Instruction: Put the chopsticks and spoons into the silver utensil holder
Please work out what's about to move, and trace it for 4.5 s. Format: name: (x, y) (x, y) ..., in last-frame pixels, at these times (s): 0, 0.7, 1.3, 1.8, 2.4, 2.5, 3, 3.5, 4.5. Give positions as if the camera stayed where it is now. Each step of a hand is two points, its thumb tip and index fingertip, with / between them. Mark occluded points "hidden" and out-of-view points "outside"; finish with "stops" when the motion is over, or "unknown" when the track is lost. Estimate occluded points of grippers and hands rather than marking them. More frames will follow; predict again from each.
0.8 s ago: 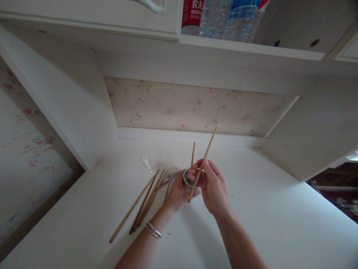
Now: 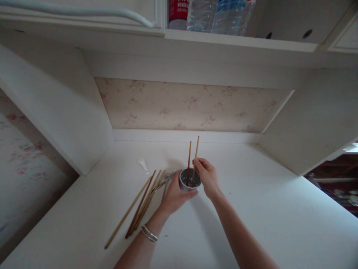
wooden chopstick: (196, 158) (191, 163) (191, 163) (191, 163) (191, 163) (191, 163) (191, 163) hidden hidden
wooden chopstick: (128, 212) (128, 212) (128, 212) (128, 212) (128, 213) (128, 213) (147, 165) (184, 154) (190, 165)
left hand: (197, 192)/(189, 171) (197, 192)/(189, 171) (197, 193)/(191, 172) (149, 191)/(149, 190) (139, 195)/(135, 200) (138, 194)/(134, 200) (156, 156)/(156, 158) (185, 144)/(181, 147) (188, 169)/(188, 168)
right hand: (196, 159)/(193, 161) (193, 166)/(191, 164) (186, 188)/(193, 170) (187, 190)/(192, 172) stops

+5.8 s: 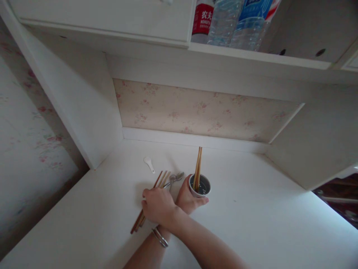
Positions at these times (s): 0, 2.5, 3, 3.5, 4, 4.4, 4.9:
dark wooden chopstick: (147, 202) (221, 161) (206, 166) (203, 167) hidden hidden hidden
left hand: (209, 200)/(199, 178) (209, 203)/(201, 179) (208, 204)/(202, 177) (208, 203)/(202, 178) (210, 203)/(204, 179) (204, 202)/(200, 182) (154, 196)/(152, 194)
right hand: (145, 201)/(146, 199) (214, 169)/(217, 162) (206, 171)/(207, 164) (205, 172)/(202, 171) (201, 189)/(205, 173) (195, 196)/(203, 176) (194, 196)/(203, 176)

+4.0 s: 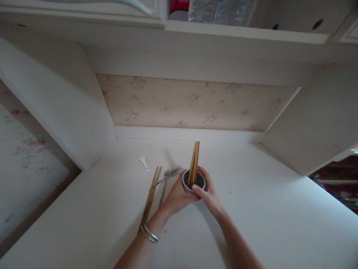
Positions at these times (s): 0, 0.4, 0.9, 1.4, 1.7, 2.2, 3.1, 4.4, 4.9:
wooden chopstick: (149, 197) (149, 197) (149, 197) (143, 198) (151, 175) (183, 145) (191, 162) hidden hidden
left hand: (203, 198)/(197, 173) (197, 197)/(193, 176) (148, 194)/(147, 192) (142, 196)/(142, 200) (154, 174)/(153, 168) (187, 148)/(184, 149) (190, 168)/(189, 166) unknown
right hand: (194, 184)/(199, 167) (188, 191)/(197, 170) (188, 192)/(196, 170) (188, 192)/(197, 170) (188, 191)/(196, 170) (188, 191)/(196, 169) (188, 192)/(197, 169) (149, 185)/(151, 181) (148, 189)/(150, 179)

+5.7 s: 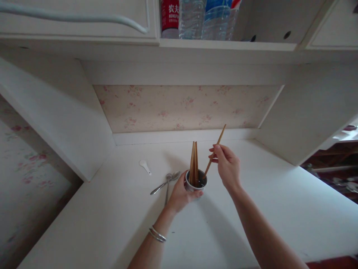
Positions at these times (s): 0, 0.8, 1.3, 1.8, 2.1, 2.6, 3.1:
wooden chopstick: (215, 150) (201, 163) stops
small metal spoon: (167, 191) (167, 191) (167, 191) (167, 190) (168, 188) (186, 155) (191, 165)
left hand: (205, 194)/(196, 172) (206, 192)/(197, 170) (192, 190)/(189, 177) (170, 186)/(165, 190) (169, 183)/(168, 188) (184, 151)/(181, 152) (191, 170)/(190, 170)
right hand: (216, 146)/(211, 147) (202, 174)/(200, 162) (194, 189)/(200, 169) stops

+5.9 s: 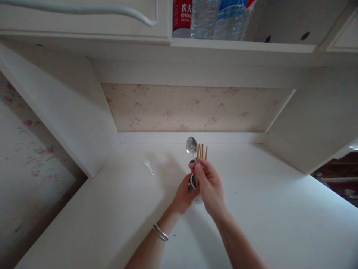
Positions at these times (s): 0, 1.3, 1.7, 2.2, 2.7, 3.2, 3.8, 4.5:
silver utensil holder: (195, 185) (203, 188) (203, 185) (203, 186) (204, 185) (204, 185) stops
large metal spoon: (193, 157) (202, 173) stops
white ceramic spoon: (148, 166) (148, 166) (148, 166) (148, 166) (150, 165) (169, 153) (192, 172) (197, 180)
left hand: (204, 184)/(199, 174) (203, 187)/(200, 174) (197, 181)/(199, 174) (168, 166)/(165, 172) (153, 165)/(147, 169) (171, 156)/(169, 160) (193, 171)/(192, 174) (183, 173)/(185, 172)
right hand: (197, 165)/(195, 158) (207, 177)/(210, 178) (196, 193)/(200, 172) (194, 194)/(200, 176) (193, 194)/(199, 175) stops

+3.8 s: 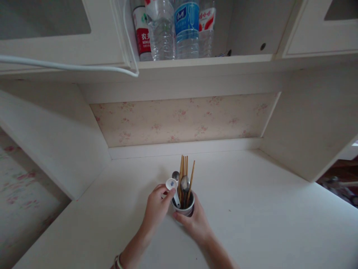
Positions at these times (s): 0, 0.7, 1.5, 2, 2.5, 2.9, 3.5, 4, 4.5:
silver utensil holder: (183, 204) (182, 202) (214, 177) (227, 172) stops
wooden chopstick: (191, 180) (191, 180) (226, 158) (241, 156) stops
small metal spoon: (176, 177) (176, 177) (213, 156) (228, 152) stops
large metal spoon: (185, 186) (185, 186) (221, 163) (235, 159) stops
white ceramic spoon: (173, 189) (179, 198) (214, 170) (227, 164) stops
left hand: (174, 188)/(175, 191) (165, 190)/(169, 188) (173, 196)/(166, 206) (175, 196)/(168, 207) (174, 197)/(167, 208) (174, 198)/(168, 209) (175, 199)/(170, 211) (164, 197)/(160, 208) (167, 198)/(164, 210)
right hand: (176, 213)/(181, 190) (175, 214)/(182, 189) (210, 177)/(221, 168) (223, 171)/(235, 166) (227, 181)/(248, 175) (178, 218)/(182, 223) (172, 228)/(169, 231) (161, 220)/(156, 219) (162, 223)/(159, 223)

